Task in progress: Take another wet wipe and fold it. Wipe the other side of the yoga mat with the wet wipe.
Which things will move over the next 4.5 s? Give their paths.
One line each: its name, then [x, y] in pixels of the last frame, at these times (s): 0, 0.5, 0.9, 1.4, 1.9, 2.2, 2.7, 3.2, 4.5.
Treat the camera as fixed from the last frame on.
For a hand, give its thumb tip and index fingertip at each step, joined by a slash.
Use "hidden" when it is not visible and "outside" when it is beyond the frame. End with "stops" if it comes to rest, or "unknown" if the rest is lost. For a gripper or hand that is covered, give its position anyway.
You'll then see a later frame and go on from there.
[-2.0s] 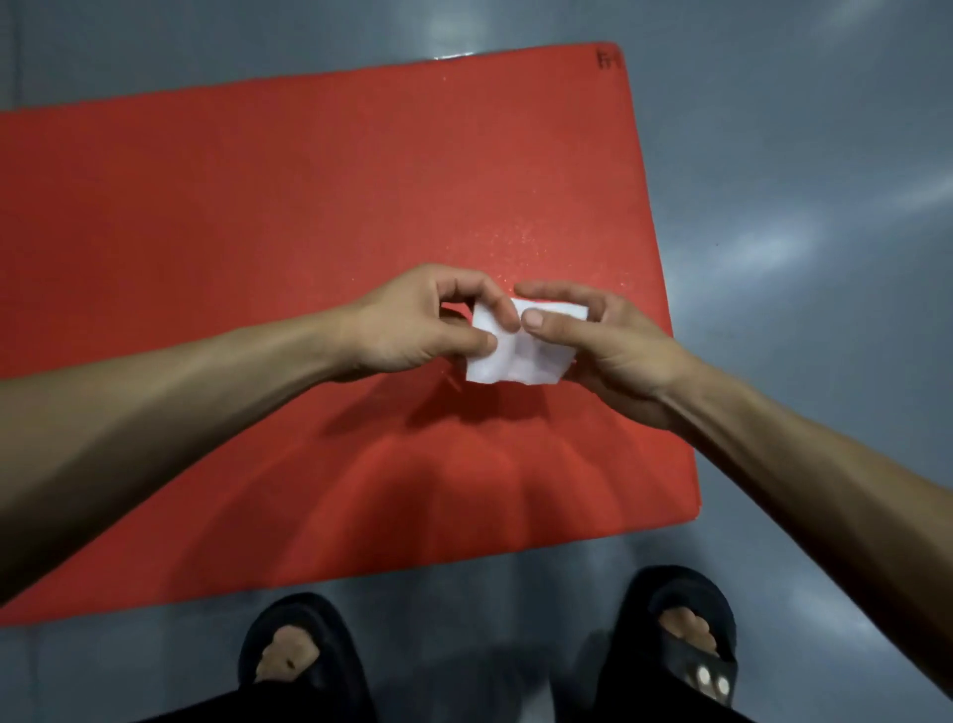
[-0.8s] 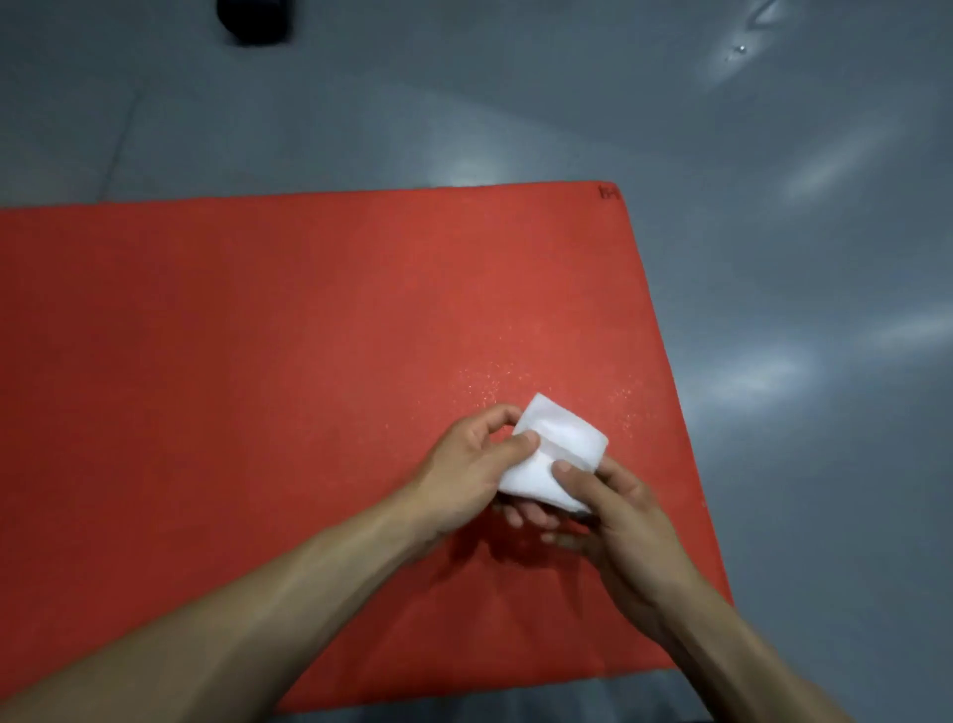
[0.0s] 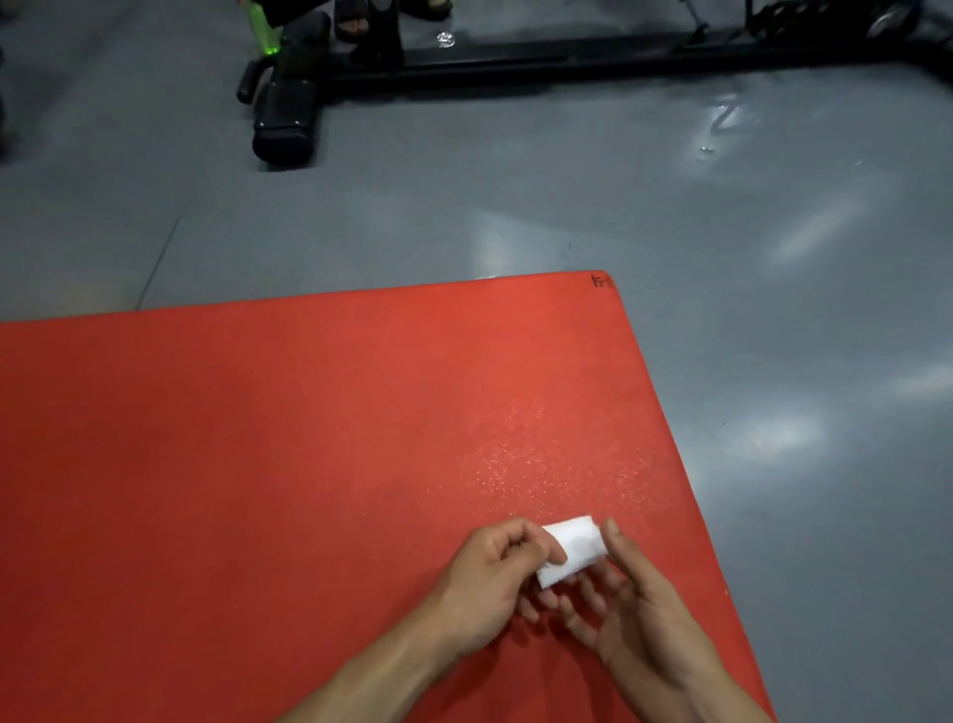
white wet wipe: [572, 549] [660, 539] [722, 398] [683, 512] [695, 532] [745, 582] outside outside [701, 550]
left hand: [562, 552]/[572, 565] [549, 577]/[575, 568] [546, 534]/[551, 481] [539, 540]/[544, 487] [541, 543]/[546, 487] [543, 543]/[546, 488] [542, 547]/[545, 488] [537, 555]/[544, 495] [495, 420]/[493, 391]
right hand: [592, 526]/[553, 534] [665, 535]/[654, 532] [721, 390]/[714, 387] [693, 527]/[673, 508] [703, 542]/[698, 535] [768, 597]/[737, 570] outside outside [698, 599]/[687, 541]

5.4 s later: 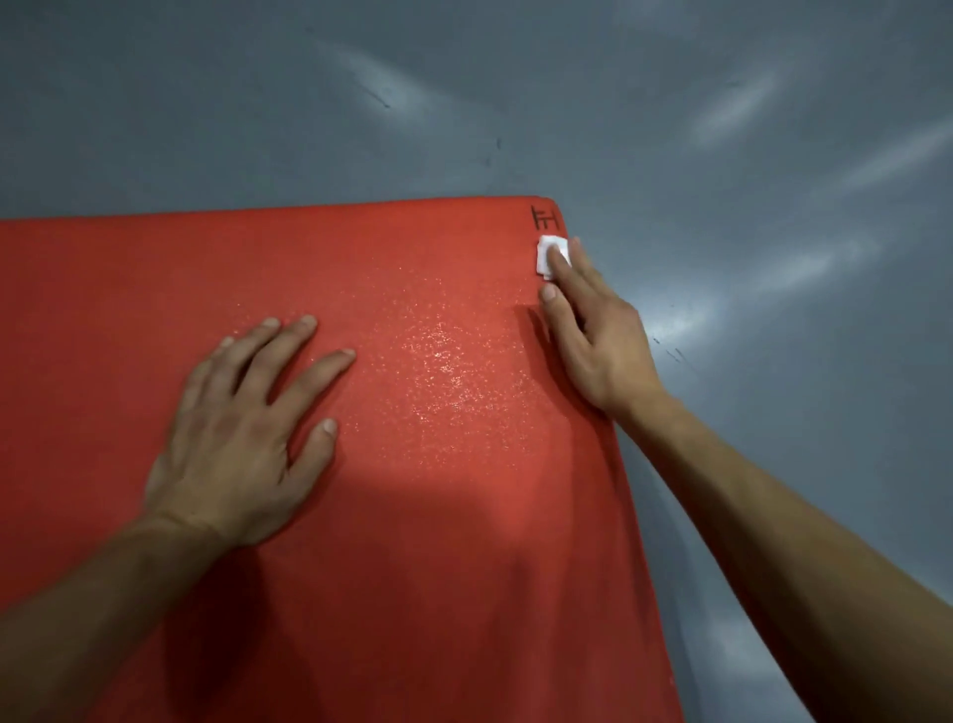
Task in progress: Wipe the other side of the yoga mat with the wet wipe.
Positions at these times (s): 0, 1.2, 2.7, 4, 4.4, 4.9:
white wet wipe: [551, 255] [501, 188] [596, 163] [512, 198] [525, 198] [526, 234]
right hand: [547, 289]/[549, 245] [447, 199]/[457, 222] [596, 187]/[591, 158] [517, 207]/[514, 200] [522, 202]/[520, 195] [522, 242]/[521, 233]

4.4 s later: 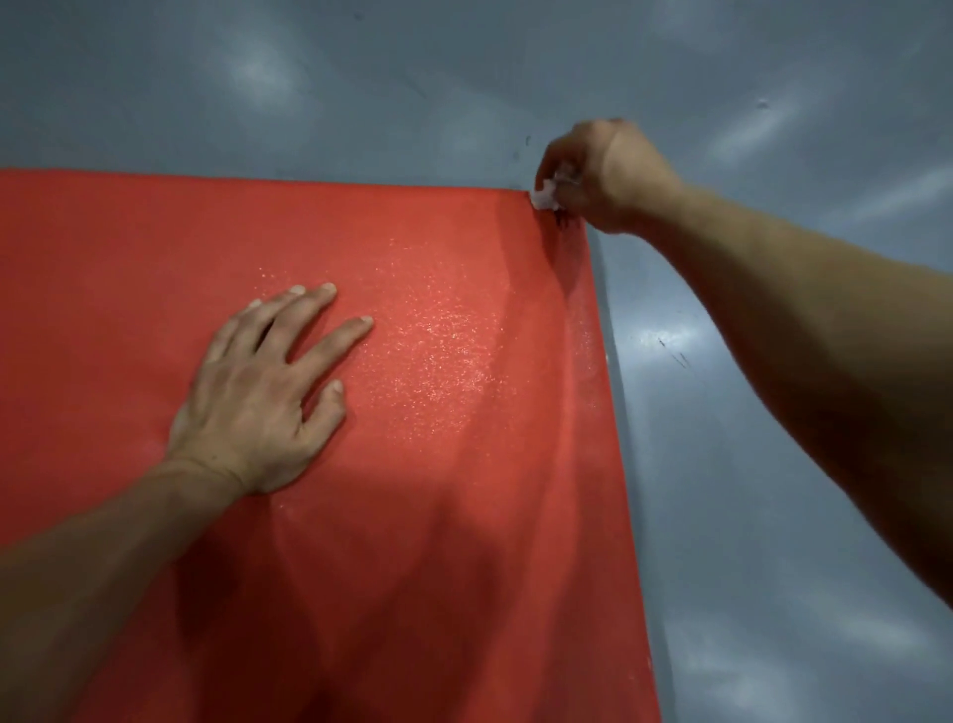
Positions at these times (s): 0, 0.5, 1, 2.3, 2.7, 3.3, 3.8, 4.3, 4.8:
white wet wipe: [549, 192] [547, 228] [558, 314] [579, 367] [592, 391] [608, 492] [597, 539] [613, 659] outside
left hand: [336, 379]/[358, 314] [336, 381]/[358, 315] [335, 380]/[357, 315] [334, 379]/[356, 313] [333, 379]/[353, 312] [337, 378]/[358, 315] [341, 465]/[362, 412] [346, 669]/[372, 574] [354, 702]/[375, 596]
right hand: [547, 195]/[544, 190] [543, 235]/[543, 226] [563, 320]/[549, 326] [596, 361]/[567, 362] [607, 378]/[580, 380] [611, 494]/[597, 498] [610, 545]/[591, 552] [632, 667]/[607, 673] outside

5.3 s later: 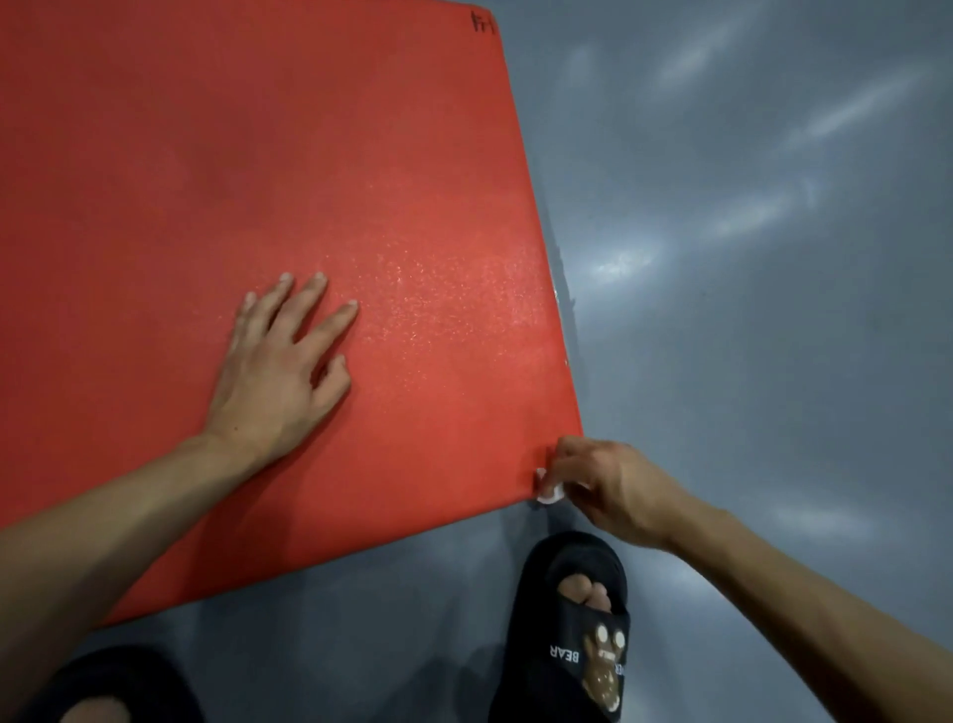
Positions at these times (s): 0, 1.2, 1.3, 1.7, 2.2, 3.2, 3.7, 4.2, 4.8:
white wet wipe: [551, 489] [565, 474] [487, 496] [292, 564] [397, 524] [525, 450] [500, 357] [487, 282] [486, 264]
left hand: [339, 356]/[348, 304] [335, 357]/[346, 303] [335, 355]/[346, 303] [334, 357]/[345, 303] [334, 356]/[345, 302] [338, 349]/[343, 303] [320, 279]/[324, 250] [303, 192]/[304, 163] [273, 156]/[269, 116]
right hand: [569, 488]/[545, 499] [550, 466]/[567, 470] [481, 496]/[494, 486] [294, 564]/[306, 540] [392, 524]/[400, 506] [539, 468]/[531, 460] [514, 358]/[508, 361] [503, 289]/[498, 292] [501, 280]/[487, 271]

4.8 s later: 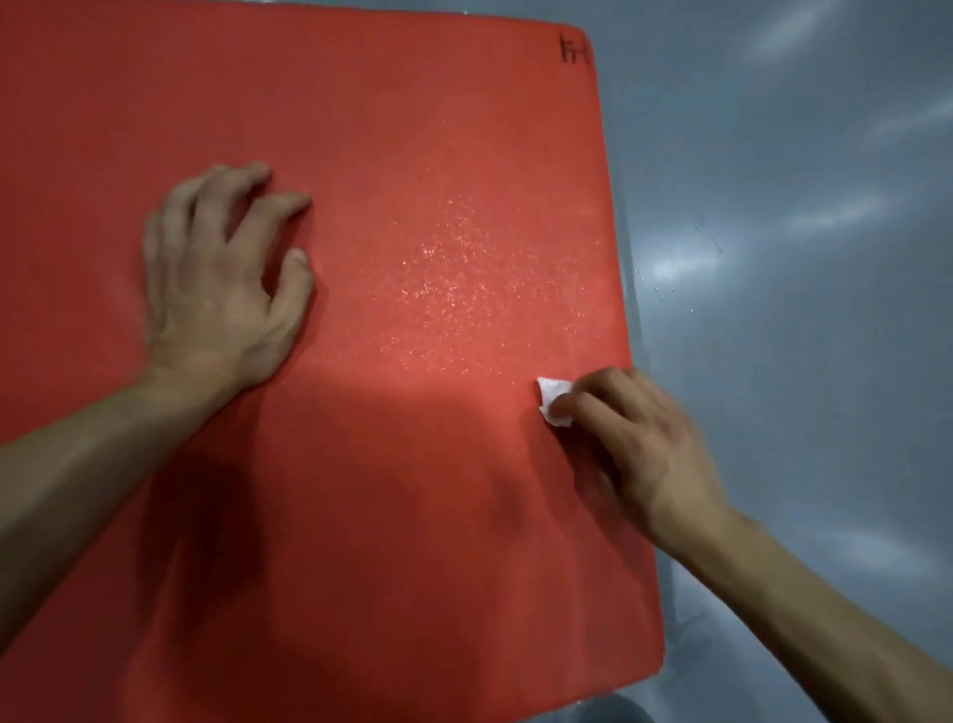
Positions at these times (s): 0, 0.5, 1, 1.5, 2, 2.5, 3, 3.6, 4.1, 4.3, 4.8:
white wet wipe: [555, 401] [537, 287] [521, 146] [506, 61] [484, 11] hidden hidden hidden [486, 11] [498, 139] [486, 195]
right hand: [574, 428]/[557, 411] [560, 301]/[539, 296] [546, 152]/[528, 154] [529, 66]/[515, 73] [494, 3]/[485, 12] outside [508, 30]/[525, 24] outside [481, 19]/[488, 13] [516, 144]/[500, 149] [513, 210]/[493, 211]

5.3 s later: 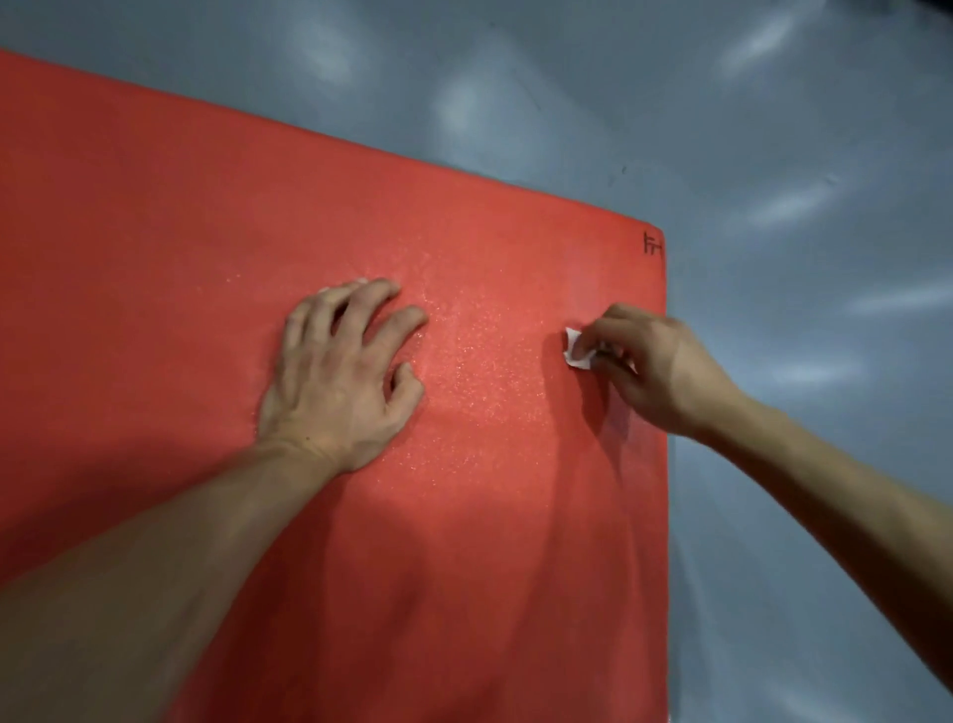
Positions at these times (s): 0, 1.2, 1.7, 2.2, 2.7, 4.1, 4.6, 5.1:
white wet wipe: [579, 349] [565, 391] [574, 533] [577, 649] [570, 629] outside outside outside
left hand: [401, 366]/[408, 313] [403, 362]/[408, 312] [402, 363]/[407, 312] [406, 361]/[409, 312] [406, 361]/[412, 312] [280, 611]/[312, 539] outside/[235, 695] outside
right hand: [597, 363]/[579, 362] [584, 404]/[563, 403] [589, 544]/[569, 548] [585, 653]/[570, 666] [572, 640]/[562, 641] outside outside outside

